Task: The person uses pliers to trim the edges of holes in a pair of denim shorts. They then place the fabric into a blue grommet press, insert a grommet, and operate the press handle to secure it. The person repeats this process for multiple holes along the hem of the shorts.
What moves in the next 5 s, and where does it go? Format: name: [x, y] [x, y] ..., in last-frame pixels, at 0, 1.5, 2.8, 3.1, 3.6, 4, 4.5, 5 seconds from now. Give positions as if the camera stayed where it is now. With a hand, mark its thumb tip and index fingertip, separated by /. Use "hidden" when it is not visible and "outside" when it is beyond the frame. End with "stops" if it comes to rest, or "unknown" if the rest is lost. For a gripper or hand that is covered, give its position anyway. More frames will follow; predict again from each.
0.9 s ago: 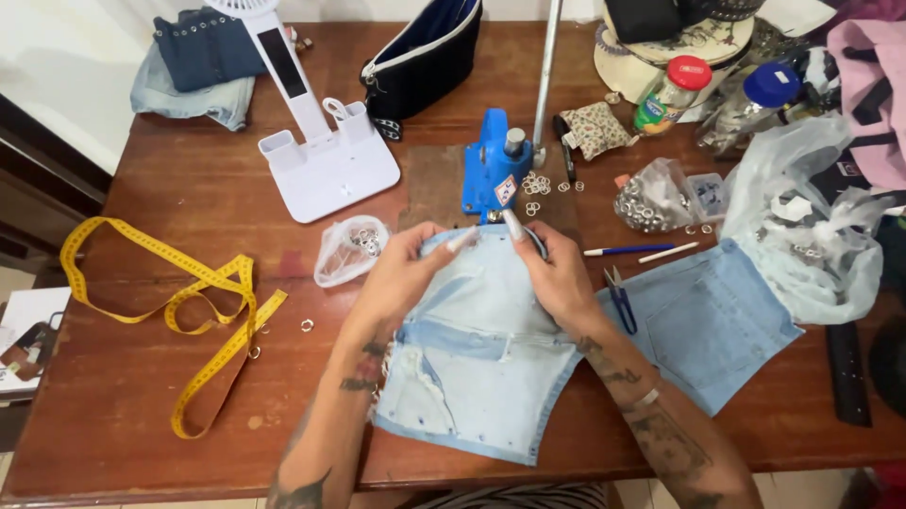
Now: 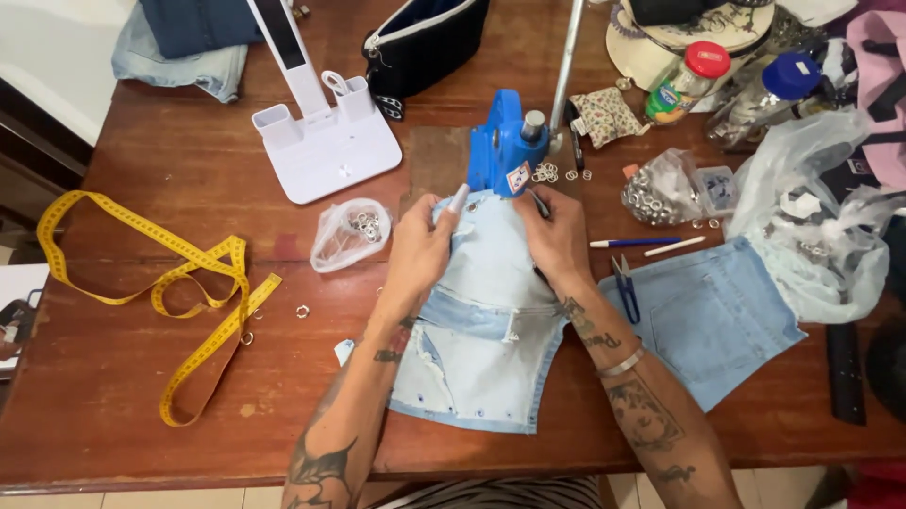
small metal grommet washer: hidden hidden hidden [556, 158] [582, 172] [565, 183] [531, 205] [507, 203]
left hand: [451, 208]/[451, 214] [456, 231]/[516, 213] [467, 238]/[520, 217] [467, 239]/[518, 218] [466, 236]/[516, 214] [468, 232]/[515, 212] [471, 234]/[515, 214] [475, 236]/[512, 217]
right hand: [520, 195]/[523, 220] [519, 205]/[520, 227] [578, 167]/[589, 178] [575, 159]/[585, 174] [582, 187]/[587, 180] [566, 199]/[574, 180] [536, 214]/[543, 214] [505, 201]/[512, 201]

